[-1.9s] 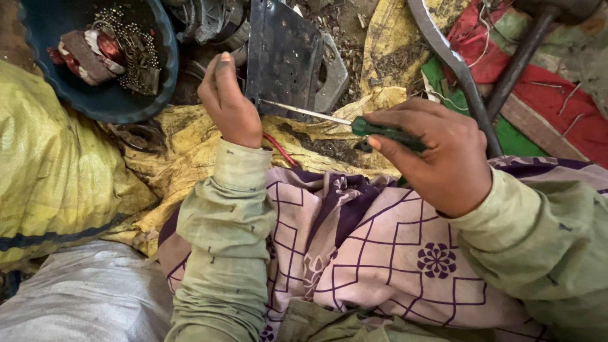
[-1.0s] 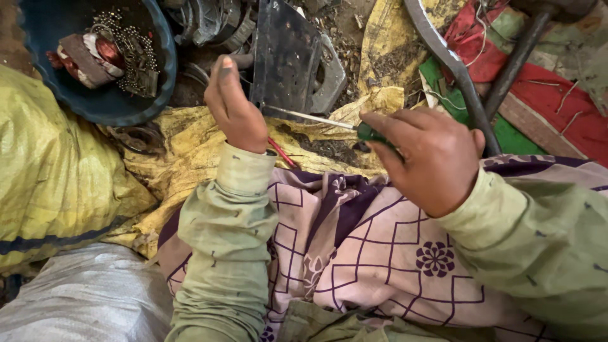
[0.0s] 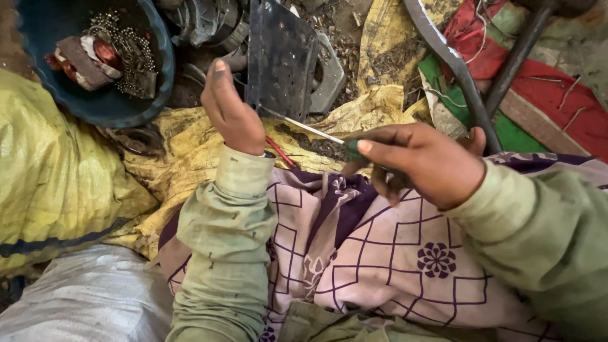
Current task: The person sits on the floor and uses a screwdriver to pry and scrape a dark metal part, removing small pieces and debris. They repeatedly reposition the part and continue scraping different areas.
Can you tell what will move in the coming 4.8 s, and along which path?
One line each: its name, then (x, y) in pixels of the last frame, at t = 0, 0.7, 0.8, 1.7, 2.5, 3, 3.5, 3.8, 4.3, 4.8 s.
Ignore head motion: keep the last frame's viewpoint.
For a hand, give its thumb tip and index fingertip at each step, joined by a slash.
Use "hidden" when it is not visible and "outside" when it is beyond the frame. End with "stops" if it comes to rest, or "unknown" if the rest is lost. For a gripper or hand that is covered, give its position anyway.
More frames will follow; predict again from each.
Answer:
green-handled screwdriver: (338, 141) (335, 145) (334, 143) (341, 139) (339, 143) (387, 74) (368, 65) (363, 64) (391, 48) (378, 58)
dark perforated metal plate: (281, 61) (284, 62) (280, 61) (281, 61) (287, 62) (287, 59) (327, 126) (355, 120) (366, 127) (379, 138)
left hand: (218, 68)/(245, 65) (221, 67)/(246, 68) (218, 67)/(245, 68) (214, 70)/(244, 62) (225, 73)/(250, 68) (225, 63)/(242, 46) (275, 70)/(284, 72) (304, 73)/(311, 77) (346, 129)/(317, 53) (343, 109)/(333, 62)
right hand: (367, 149)/(351, 157) (354, 166)/(345, 135) (359, 168)/(347, 140) (362, 156)/(352, 134) (361, 164)/(350, 137) (396, 105)/(394, 86) (345, 132)/(380, 71) (357, 116)/(373, 73) (376, 97)/(391, 64) (374, 99)/(387, 63)

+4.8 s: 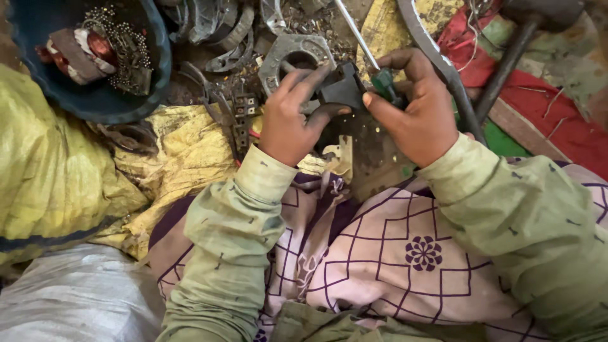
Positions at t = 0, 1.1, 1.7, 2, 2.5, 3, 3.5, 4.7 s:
green-handled screwdriver: (371, 61) (348, 80) (355, 88) (385, 68) (375, 65) (365, 75) (368, 73) (396, 56)
dark perforated metal plate: (371, 138) (317, 155) (306, 165) (324, 146) (361, 138) (361, 139) (363, 137) (324, 124)
left hand: (336, 110)/(328, 63) (271, 66)/(284, 69) (292, 123)/(254, 140) (296, 120)/(302, 110) (367, 142)/(345, 92) (350, 156)/(344, 96) (361, 148)/(336, 107) (305, 144)/(297, 84)
right hand: (367, 100)/(380, 65) (359, 111)/(361, 92) (364, 115)/(365, 92) (372, 107)/(382, 79) (374, 94)/(380, 77) (362, 102)/(371, 85) (371, 98)/(376, 85) (392, 77)/(399, 62)

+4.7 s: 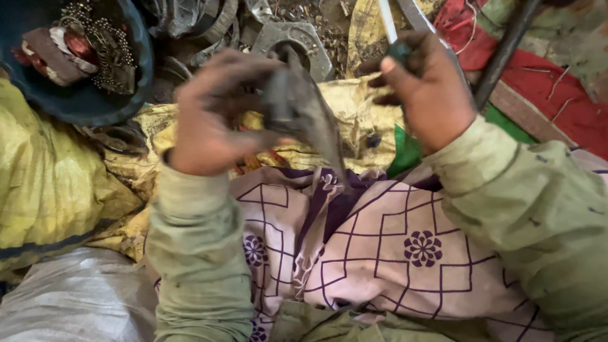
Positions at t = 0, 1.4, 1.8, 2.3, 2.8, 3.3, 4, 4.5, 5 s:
green-handled screwdriver: (392, 38) (382, 42) (383, 42) (364, 68) stops
dark perforated metal plate: (312, 116) (225, 50) (205, 22) (274, 35) (293, 50) (296, 47) (295, 54) (300, 53) (287, 54)
long curved metal blade: (432, 33) (432, 33) (432, 33) (432, 33) (434, 58) (438, 16) (283, 23) (302, 42) (352, 42)
left hand: (292, 138)/(280, 74) (155, 43)/(202, 43) (207, 52)/(246, 60) (209, 39)/(223, 52) (257, 52)/(231, 55) (244, 32)/(228, 47) (232, 30)/(241, 57) (239, 30)/(236, 55) (222, 32)/(227, 44)
right hand: (386, 61)/(392, 43) (383, 71)/(385, 50) (383, 70)/(384, 49) (407, 77)/(424, 36) (454, 66)/(477, 51) (472, 25)/(502, 8) (373, 79)/(384, 101) (358, 82)/(378, 106) (373, 94)/(371, 91)

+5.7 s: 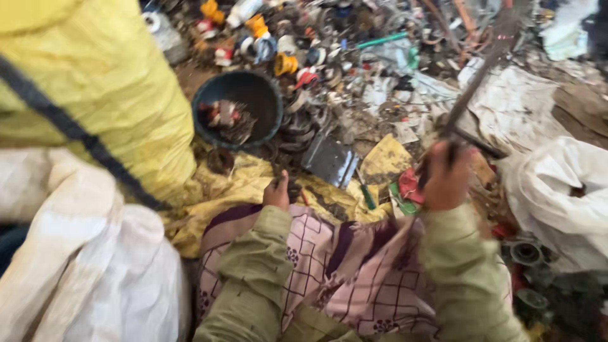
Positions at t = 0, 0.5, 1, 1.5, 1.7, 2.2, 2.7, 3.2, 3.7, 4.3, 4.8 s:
dark perforated metal plate: (331, 161) (331, 161) (331, 161) (331, 161) (331, 161) (331, 161) (331, 161) (330, 161) (285, 133) (335, 156) (336, 157)
long curved metal blade: (472, 87) (349, 171) (431, 130) (425, 105) (428, 124) (395, 150) (375, 180) stops
left hand: (285, 163)/(292, 175) (289, 162)/(289, 171) (297, 165)/(296, 174) (295, 170)/(294, 181) (297, 167)/(296, 178) (302, 178)/(296, 179) (331, 198)/(326, 173) (331, 190)/(329, 168) (267, 134)/(267, 142) (296, 153)/(297, 175) (303, 160)/(308, 166)
right hand: (439, 141)/(433, 148) (340, 186)/(350, 203) (388, 152)/(387, 161) (399, 156)/(393, 166) (386, 161)/(383, 162) (384, 165)/(397, 168) (378, 185)/(386, 176) (367, 187)/(371, 182) (367, 187)/(372, 183) (351, 196)/(358, 169) (354, 191)/(361, 167)

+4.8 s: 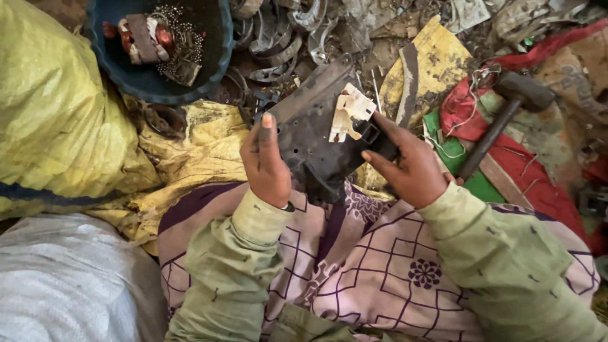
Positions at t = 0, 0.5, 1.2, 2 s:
dark perforated metal plate: (321, 131) (338, 167) (346, 168) (344, 170)
left hand: (270, 127)/(284, 128) (324, 142)/(327, 140) (327, 132)/(331, 140) (337, 134)/(335, 141)
right hand: (365, 160)/(377, 115) (378, 157)/(373, 112) (351, 176)/(355, 148) (347, 185)/(345, 144)

